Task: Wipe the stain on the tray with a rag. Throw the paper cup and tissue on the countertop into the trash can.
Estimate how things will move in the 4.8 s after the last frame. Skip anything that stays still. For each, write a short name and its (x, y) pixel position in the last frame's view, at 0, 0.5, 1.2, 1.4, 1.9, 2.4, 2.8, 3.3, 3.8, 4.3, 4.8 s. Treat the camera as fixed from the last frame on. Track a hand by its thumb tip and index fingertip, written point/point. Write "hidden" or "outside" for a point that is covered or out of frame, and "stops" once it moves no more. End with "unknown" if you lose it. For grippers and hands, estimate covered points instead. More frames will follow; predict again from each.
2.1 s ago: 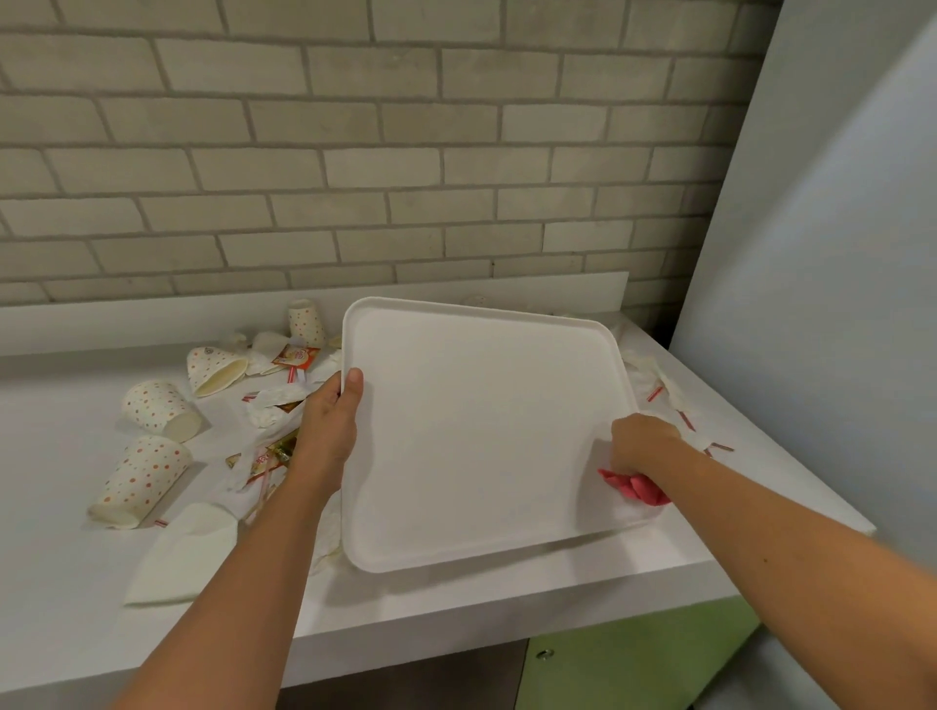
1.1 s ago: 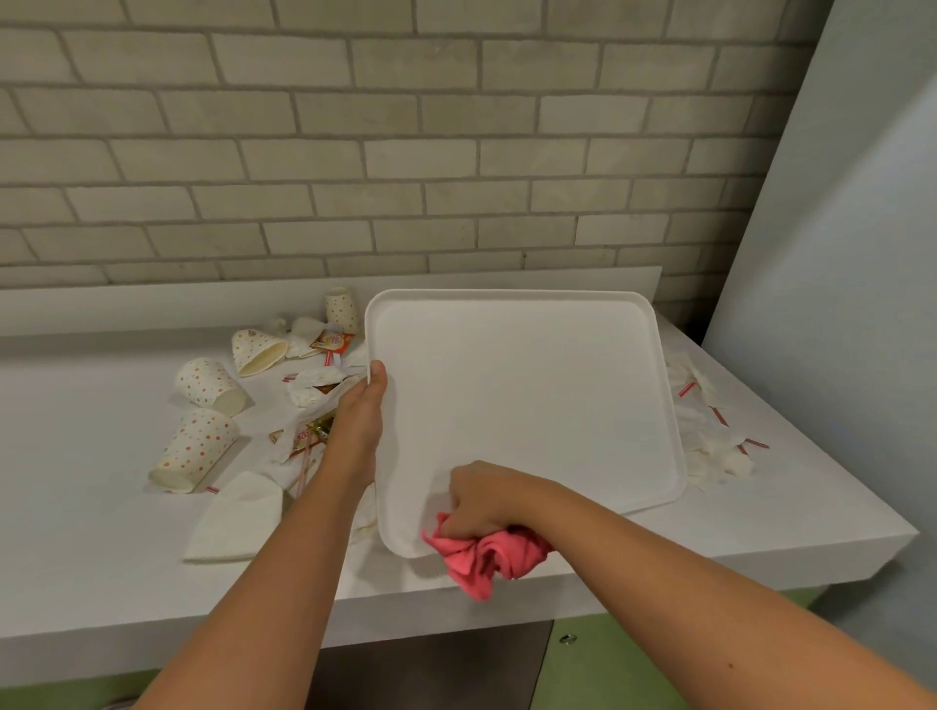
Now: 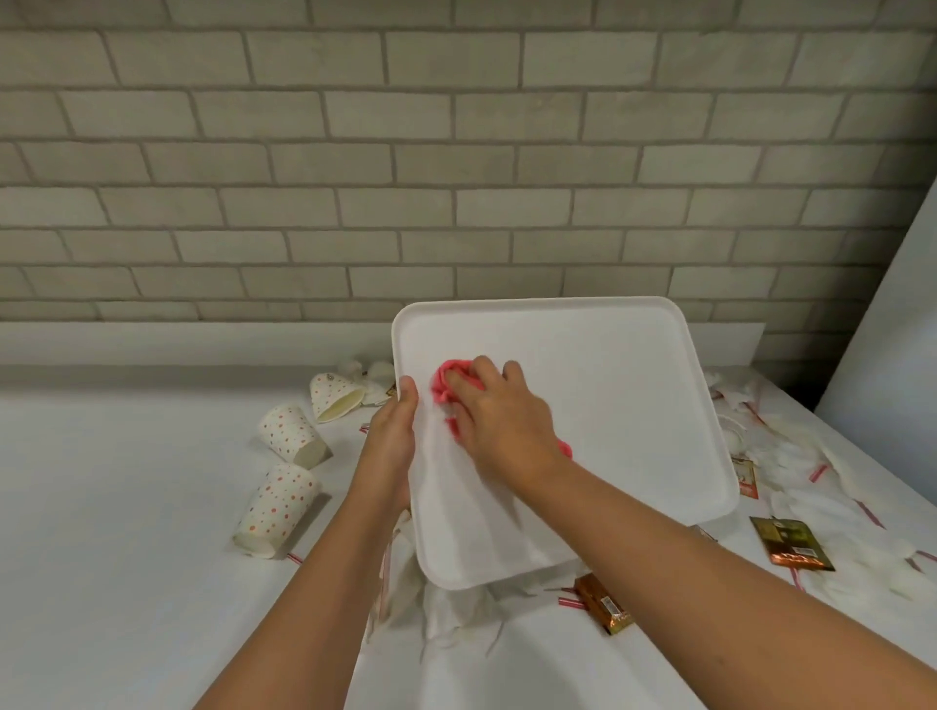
white plastic tray: (559, 427) (536, 431) (417, 384) (341, 366) (181, 372) (130, 401) (153, 419) (178, 430) (182, 435) (186, 439) (194, 428)
red rag: (466, 395) (600, 338) (573, 371) (531, 369) (315, 421) (247, 435) (280, 424) (294, 416) (267, 411) (250, 399) (198, 460)
left hand: (412, 374)/(443, 382) (417, 364)/(432, 372) (316, 373)/(341, 380) (232, 388)/(261, 388) (46, 411)/(76, 401) (59, 442)/(71, 424) (90, 457)/(104, 444) (88, 460)/(105, 460) (130, 496)/(133, 493) (138, 498)/(104, 513) (209, 456)/(181, 409)
right hand: (452, 400)/(444, 368) (606, 325)/(600, 322) (540, 340)/(544, 356) (484, 342)/(495, 364) (256, 389)/(259, 399) (189, 408)/(201, 419) (249, 396)/(243, 404) (266, 383)/(251, 394) (254, 385)/(233, 394) (244, 380)/(220, 371) (178, 445)/(185, 433)

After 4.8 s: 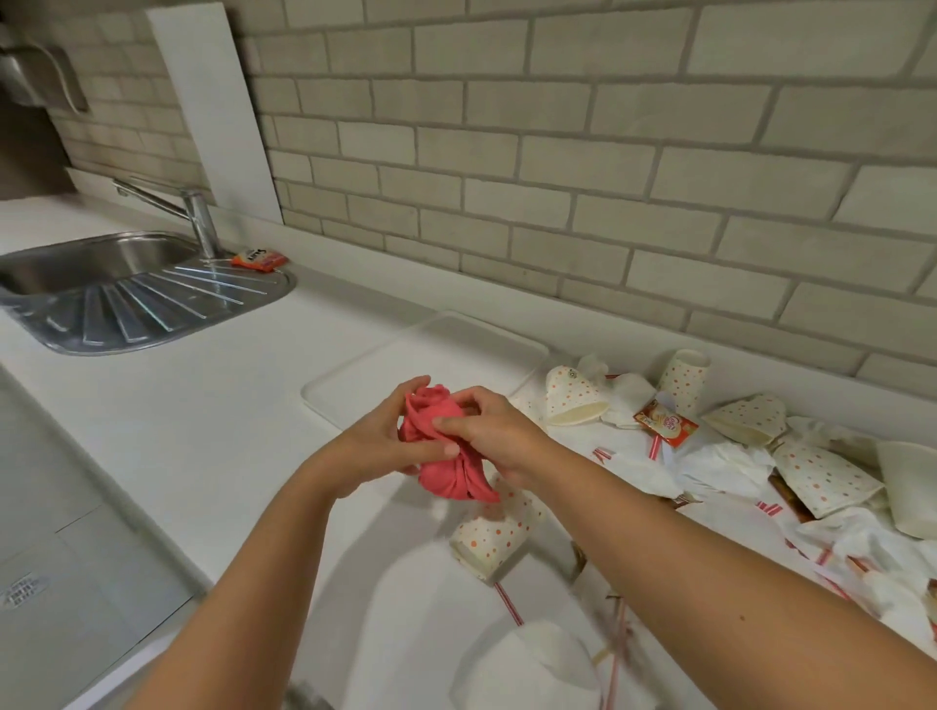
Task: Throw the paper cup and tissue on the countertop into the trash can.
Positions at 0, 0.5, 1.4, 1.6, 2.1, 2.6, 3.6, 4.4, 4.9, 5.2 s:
red rag: (444, 444) (337, 478) (324, 483) stops
polka-dot paper cup: (496, 531) (496, 531) (504, 506) (521, 492) (516, 506) (284, 662) outside stops
flattened white paper cup: (530, 669) (530, 669) (530, 669) (530, 669) (515, 661) outside outside stops
polka-dot paper cup: hidden (521, 427) (521, 427) (521, 427) (521, 427) (521, 427) (521, 427) (521, 427) (536, 445) (530, 448)
left hand: (457, 450)/(440, 379) (340, 484)/(325, 451) (479, 515)/(460, 502) (567, 639)/(531, 583) (555, 695)/(522, 591) outside (334, 616)/(334, 603) (533, 424)/(503, 407) (539, 419)/(509, 396) (516, 413)/(516, 418)
right hand: (430, 421)/(436, 405) (464, 459)/(423, 435) (541, 494)/(546, 497) (562, 483)/(561, 488) (583, 513)/(575, 510) outside (414, 612)/(388, 595) (600, 440)/(584, 417) (566, 418)/(566, 395) (573, 401)/(571, 389)

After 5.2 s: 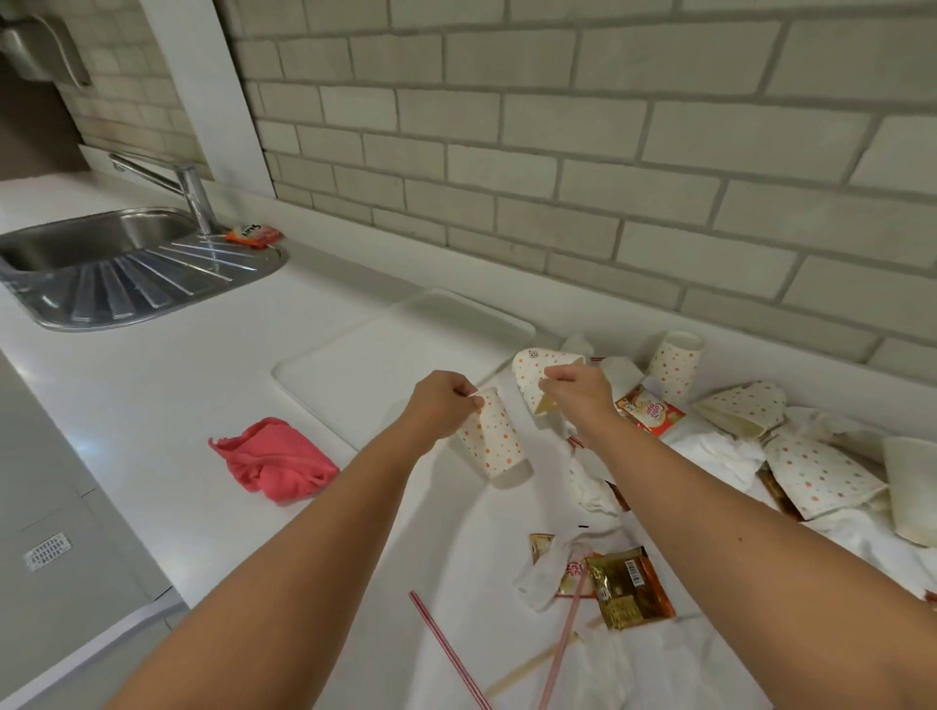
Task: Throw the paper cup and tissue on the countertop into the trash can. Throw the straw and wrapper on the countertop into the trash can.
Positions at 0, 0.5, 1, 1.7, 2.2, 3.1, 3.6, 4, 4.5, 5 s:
polka-dot paper cup: (492, 435) (332, 478) outside outside stops
crushed polka-dot paper cup: (542, 376) (397, 380) (214, 668) outside stops
red straw: (449, 650) (449, 650) (449, 650) (449, 650) (449, 650) (497, 605) (505, 602) (473, 526) (613, 558) (526, 546)
pink straw and wooden stirrer: (562, 644) (562, 644) (562, 644) (562, 644) (562, 644) (512, 654) (538, 655) (569, 539) (628, 521) (521, 500)
crumpled white tissue: (603, 670) (603, 670) (603, 670) (603, 670) (603, 670) (603, 670) (603, 670) (603, 670) (603, 670) outside
left hand: (477, 397)/(477, 403) (314, 433)/(320, 435) outside outside (409, 639)/(396, 686) (463, 617)/(467, 634) (484, 621)/(482, 631) (456, 561)/(476, 534) (627, 590)/(644, 586) (518, 573)/(549, 586)
right hand: (544, 385)/(545, 372) (436, 390)/(409, 370) outside/(112, 700) outside (423, 607)/(408, 592) (561, 645)/(546, 645) (590, 670)/(577, 670) (603, 587)/(586, 603) (624, 576)/(612, 563) outside

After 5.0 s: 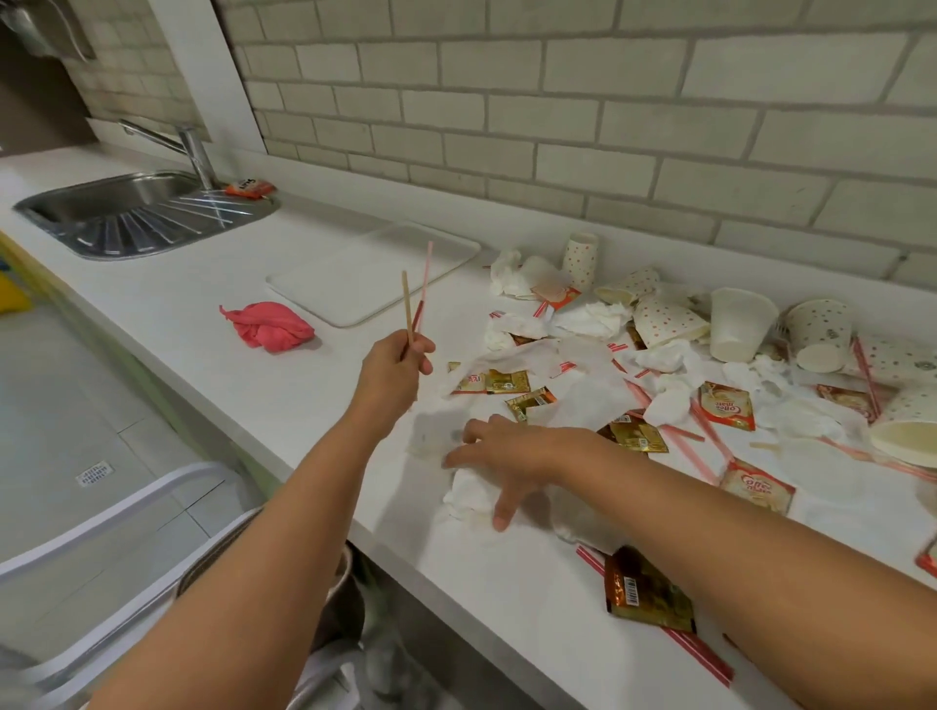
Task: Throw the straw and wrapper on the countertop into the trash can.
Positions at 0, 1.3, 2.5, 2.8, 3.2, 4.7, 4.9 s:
pink straw and wooden stirrer: (416, 300) (213, 481) hidden hidden hidden hidden hidden
crumpled white tissue: (474, 493) (252, 518) (280, 575) stops
thin white tissue: (583, 520) (583, 520) (583, 520) (583, 520) (583, 520) (572, 406) (544, 423)
left hand: (408, 334)/(429, 344) (230, 509)/(235, 532) (326, 404)/(330, 390) (446, 410)/(450, 400) (564, 422)/(552, 393) (591, 323)/(600, 354) (614, 351)/(586, 345)
right hand: (492, 519)/(439, 461) (235, 513)/(239, 504) (346, 427)/(350, 427) (481, 430)/(478, 432) (613, 456)/(615, 454) (625, 534)/(631, 499) (625, 613)/(630, 539)

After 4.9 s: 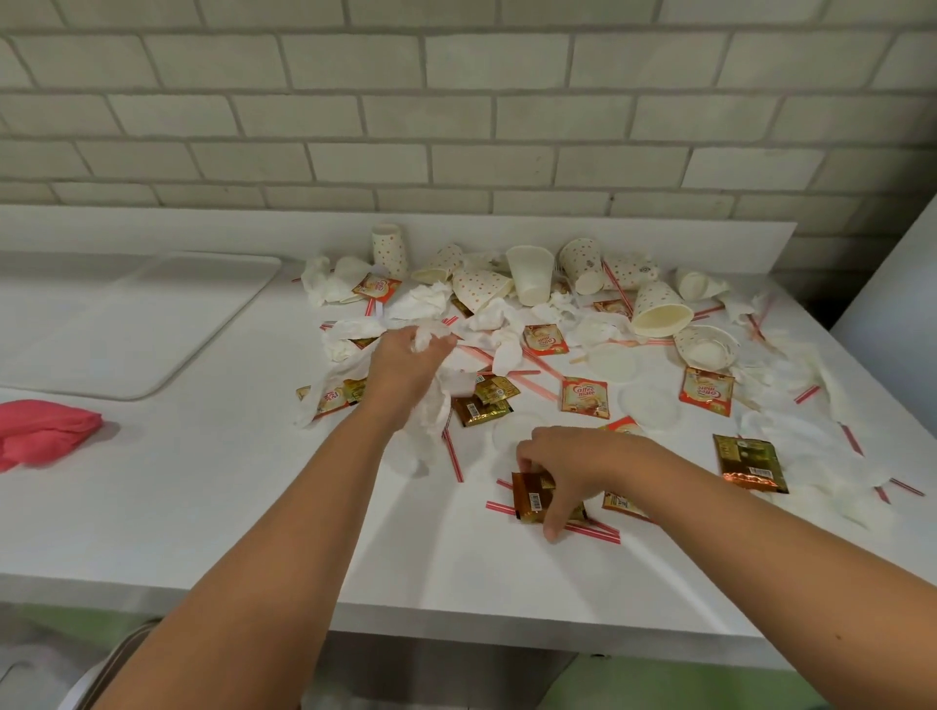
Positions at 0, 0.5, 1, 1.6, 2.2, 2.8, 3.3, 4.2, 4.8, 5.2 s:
thin white tissue: (422, 410) (430, 485) (421, 492) (307, 497) (95, 696) outside stops
red striped straw: (451, 455) (448, 412) (448, 408) (317, 402) (0, 632) outside stops
gold wrapper with red straws: (545, 499) (521, 477) (516, 467) (413, 393) (134, 606) outside stops
small gold wrapper: (406, 404) (406, 404) (406, 404) (406, 404) (406, 404) (406, 404) (406, 404) (415, 397) (416, 400) (463, 386)
bunch of gold and orange wrappers: (485, 400) (485, 400) (485, 400) (485, 400) (485, 400) (485, 400) (485, 400) (468, 400) (450, 398) (488, 376)
left hand: (456, 325)/(429, 328) (451, 436)/(431, 434) (445, 439)/(425, 426) (322, 400)/(333, 406) (35, 640)/(55, 634) (53, 678)/(68, 680) (161, 485)/(166, 498) (421, 399)/(403, 387) (425, 393)/(422, 391) (480, 382)/(487, 362)
right hand: (537, 531)/(520, 474) (530, 465)/(520, 465) (522, 461)/(515, 453) (391, 400)/(392, 405) (60, 657)/(68, 614) (73, 674)/(70, 668) (200, 499)/(202, 508) (460, 418)/(475, 387) (474, 398)/(459, 388) (489, 370)/(472, 367)

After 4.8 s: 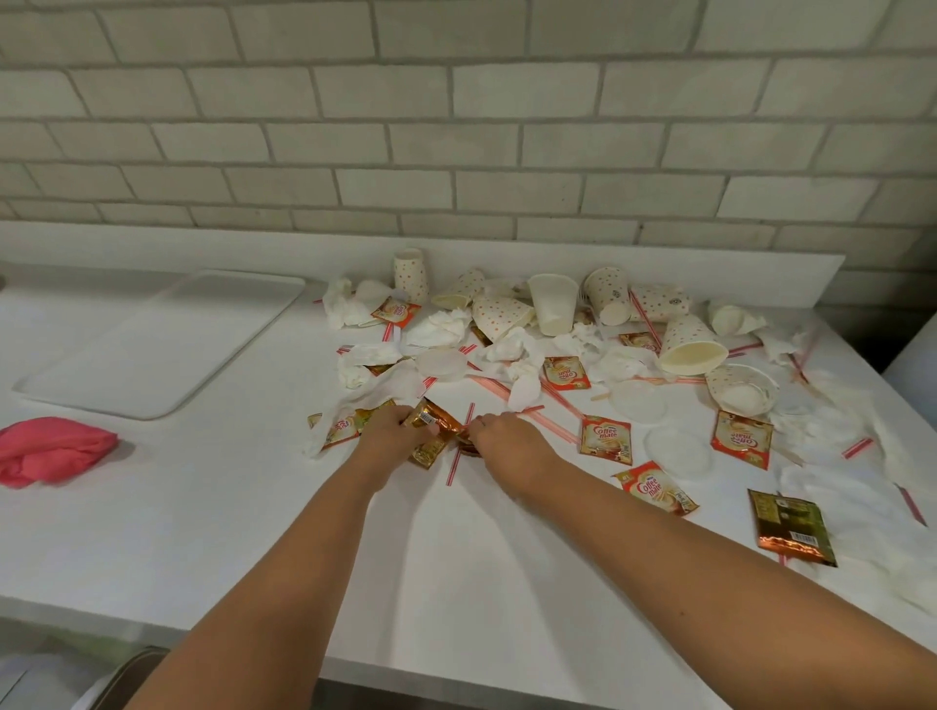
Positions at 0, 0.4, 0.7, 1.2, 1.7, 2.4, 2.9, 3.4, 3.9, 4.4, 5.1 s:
small gold wrapper: (427, 435) (474, 425) (490, 416) (477, 411) (441, 416) (396, 439) (329, 467) (11, 660) outside hidden hidden
bunch of gold and orange wrappers: (463, 433) (502, 416) (507, 399) (493, 392) (455, 399) (413, 422) (349, 449) (45, 634) outside hidden hidden
white tissue and plastic lid: (565, 489) (565, 489) (565, 489) (574, 497) (532, 483) (524, 481) (457, 500) (99, 653) outside outside hidden
left hand: (437, 428)/(434, 425) (493, 424)/(501, 401) (500, 413)/(506, 404) (487, 405)/(490, 396) (448, 409)/(448, 403) (402, 432)/(400, 418) (333, 461)/(335, 444) (33, 643)/(55, 599) outside/(33, 688) (100, 589)/(97, 600) (498, 495)/(503, 505)
right hand: (487, 436)/(472, 424) (503, 409)/(486, 405) (529, 395)/(524, 399) (588, 510)/(589, 488) (530, 486)/(530, 473) (526, 516)/(498, 446) (435, 499)/(457, 480) (120, 599)/(114, 570) (40, 698)/(34, 653) (94, 586)/(111, 586) (539, 492)/(533, 495)

